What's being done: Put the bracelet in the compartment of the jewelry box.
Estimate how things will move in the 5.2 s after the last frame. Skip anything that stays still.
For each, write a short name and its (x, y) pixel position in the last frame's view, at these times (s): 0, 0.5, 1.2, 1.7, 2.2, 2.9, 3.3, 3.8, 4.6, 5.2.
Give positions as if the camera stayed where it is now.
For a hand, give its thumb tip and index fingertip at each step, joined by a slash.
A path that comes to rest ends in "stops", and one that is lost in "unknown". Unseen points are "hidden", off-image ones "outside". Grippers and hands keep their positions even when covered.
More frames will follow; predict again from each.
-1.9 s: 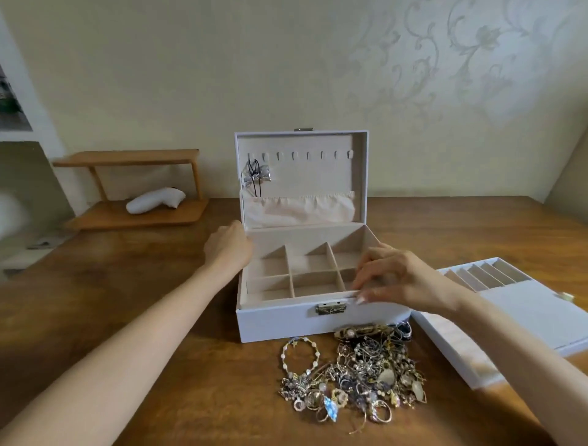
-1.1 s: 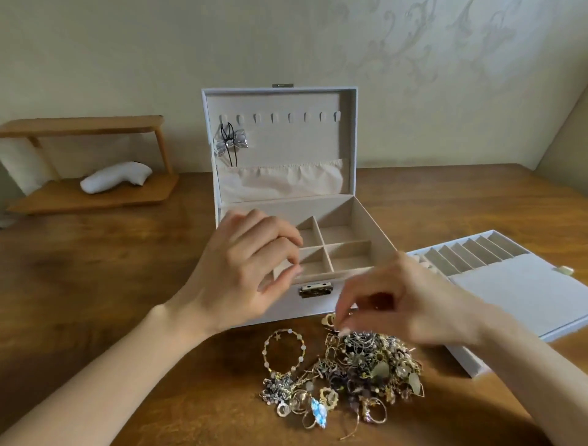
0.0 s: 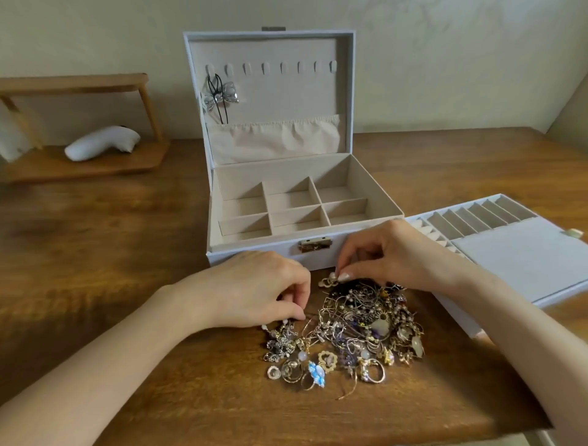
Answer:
white bead bracelet: (283, 324) (278, 301) (291, 251) (291, 208) (248, 182) (248, 202) (251, 206) stops
gold bracelet with orange charm: (331, 280) (331, 280) (331, 280) (331, 280) (331, 280) (331, 280) (331, 280) (357, 227) (310, 162) (294, 166)
brown cord necklace with gold chain: hidden (329, 257) (318, 275) stops
left hand: (315, 317)/(307, 311) (316, 281)/(318, 266) (294, 251)/(289, 243) (292, 217)/(282, 214) (228, 158)/(231, 156) (233, 199)/(237, 205) (314, 248)/(325, 242) (336, 243)/(331, 214) (298, 165)/(292, 167) (294, 191)/(294, 174)
right hand: (336, 280)/(338, 275) (345, 259)/(351, 262) (311, 252)/(303, 230) (309, 196)/(312, 202) (264, 176)/(262, 176) (295, 154)/(280, 155) (344, 266)/(335, 264) (360, 237)/(364, 237) (336, 176)/(338, 172) (309, 193)/(308, 170)

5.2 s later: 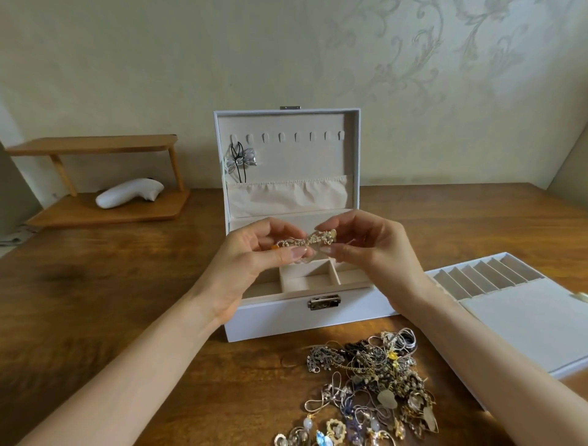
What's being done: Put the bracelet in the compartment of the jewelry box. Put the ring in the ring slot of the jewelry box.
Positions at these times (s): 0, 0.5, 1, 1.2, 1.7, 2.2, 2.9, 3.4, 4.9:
gold bracelet with orange charm: (308, 241) (306, 269) (302, 260) (296, 237) (296, 238) (299, 216) (298, 245) (301, 254) (304, 250)
silver ring: (407, 337) (407, 337) (407, 337) (407, 337) (407, 337) (407, 337) (407, 337) (407, 337) (421, 304)
left hand: (307, 255)/(306, 238) (312, 264)/(320, 255) (301, 250)/(305, 246) (287, 231)/(293, 229) (310, 257)/(306, 231) (265, 235)/(266, 230) (283, 237)/(286, 235) (278, 235)/(277, 232) (397, 328)/(398, 312)
right hand: (319, 254)/(319, 234) (311, 277)/(315, 271) (323, 264)/(332, 261) (309, 277)/(316, 274) (320, 236)/(323, 228) (319, 220)/(317, 208) (314, 241)/(307, 235) (309, 231)/(307, 229) (422, 308)/(420, 296)

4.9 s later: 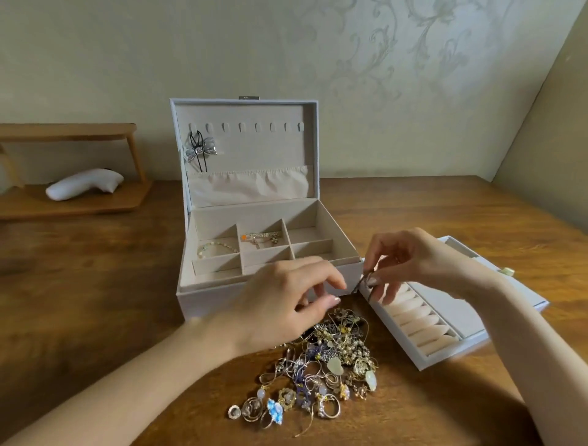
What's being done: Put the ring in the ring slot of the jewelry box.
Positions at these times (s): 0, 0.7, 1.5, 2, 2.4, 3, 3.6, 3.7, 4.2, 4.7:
silver ring: (366, 280) (361, 278) (386, 253) (380, 252) (373, 252) (371, 257) stops
left hand: (342, 300)/(345, 287) (341, 285)/(344, 288) (314, 278)/(305, 263) (365, 307)/(371, 287) (385, 325)/(394, 284) (383, 330)/(390, 284) (382, 330)/(389, 285) (383, 330)/(390, 285) (383, 336)/(402, 299) (384, 339)/(404, 300)
right hand: (368, 283)/(367, 274) (363, 281)/(351, 273) (387, 260)/(383, 247) (381, 259)/(380, 245) (377, 257)/(372, 248) (374, 256)/(370, 255) (374, 261)/(371, 260) stops

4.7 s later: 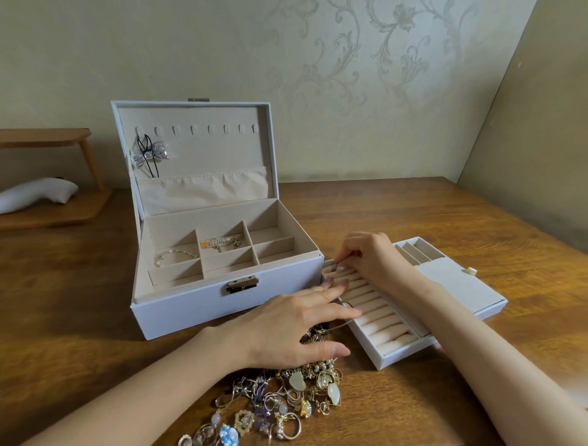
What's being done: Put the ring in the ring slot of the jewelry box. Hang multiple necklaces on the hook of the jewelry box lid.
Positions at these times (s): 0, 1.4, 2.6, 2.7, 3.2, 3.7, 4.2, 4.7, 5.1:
brown cord necklace with gold chain: (340, 321) (340, 321) (275, 278) (280, 277) (257, 281) (242, 288) (245, 285) stops
left hand: (348, 348)/(368, 307) (191, 245)/(184, 234) (249, 310)/(245, 292) (268, 332)/(258, 304) (271, 313)/(278, 304) (233, 273)/(239, 274) (245, 285)/(253, 278) (239, 285)/(251, 277) (233, 272)/(242, 282)
right hand: (346, 265)/(339, 267) (304, 256)/(299, 256) (279, 238)/(283, 246) (280, 235)/(283, 244) (271, 279)/(240, 237) (260, 309)/(255, 290) (248, 300)/(254, 300) (258, 276)/(256, 291) (252, 293)/(260, 279)

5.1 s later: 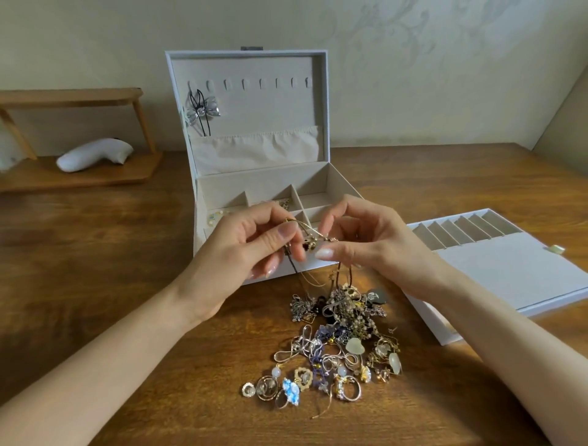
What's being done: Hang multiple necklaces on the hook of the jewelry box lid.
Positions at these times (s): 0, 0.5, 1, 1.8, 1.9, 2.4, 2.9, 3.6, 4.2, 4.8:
brown cord necklace with gold chain: (311, 244) (309, 223) (297, 232) (314, 245) (316, 257) (317, 256) (293, 272) (253, 265) (264, 257) (257, 235)
silver chain necklace: hidden hidden hidden hidden hidden (343, 266) (343, 266) (343, 266) (302, 278) (326, 261)
pearl cluster necklace: (354, 311) (354, 311) (322, 308) (335, 260) (338, 256) (386, 238) (357, 291) hidden hidden (328, 278)
left hand: (298, 231)/(306, 242) (297, 183)/(302, 213) (296, 204)/(288, 228) (330, 267)/(317, 257) (332, 277)/(322, 258) (311, 261)/(315, 249) (293, 245)/(295, 250) (271, 239)/(267, 236) (267, 217)/(273, 205) (248, 197)/(271, 181)
right hand: (316, 254)/(323, 241) (327, 260)/(324, 249) (313, 303)/(317, 270) (338, 250)/(332, 245) (344, 237)/(340, 234) (388, 208)/(386, 203) (338, 286)/(337, 279) (327, 281)/(329, 274) (294, 290)/(308, 287) (298, 277)/(327, 254)

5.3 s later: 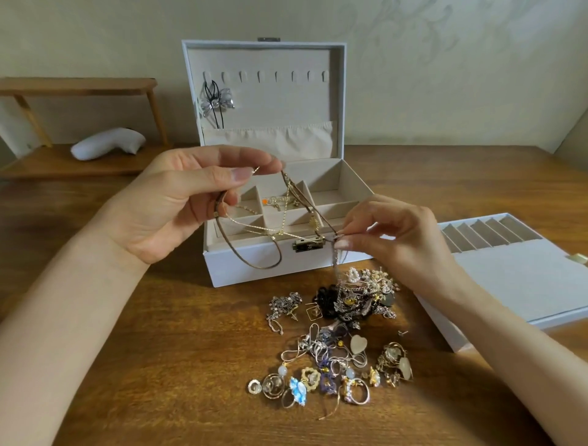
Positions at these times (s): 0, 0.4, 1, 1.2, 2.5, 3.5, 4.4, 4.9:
brown cord necklace with gold chain: (271, 221) (260, 219) (252, 218) (255, 229) (276, 263) (284, 232) (278, 198) (265, 196)
silver chain necklace: (337, 253) (356, 210) (381, 188) (389, 202) (367, 287) (370, 292) (362, 293) (362, 293)
left hand: (251, 181)/(277, 168) (223, 189)/(244, 199) (209, 186)/(226, 198) (224, 199)/(243, 212) (295, 252)/(302, 236) (289, 210)/(304, 190) (257, 183)/(273, 196) (243, 151)/(283, 209)
right hand: (331, 245)/(342, 243) (404, 191)/(400, 200) (462, 163)/(461, 163) (472, 160)/(468, 166) (325, 260)/(340, 259) (344, 270)/(354, 267) (337, 179)/(333, 191) (312, 200)/(315, 210)

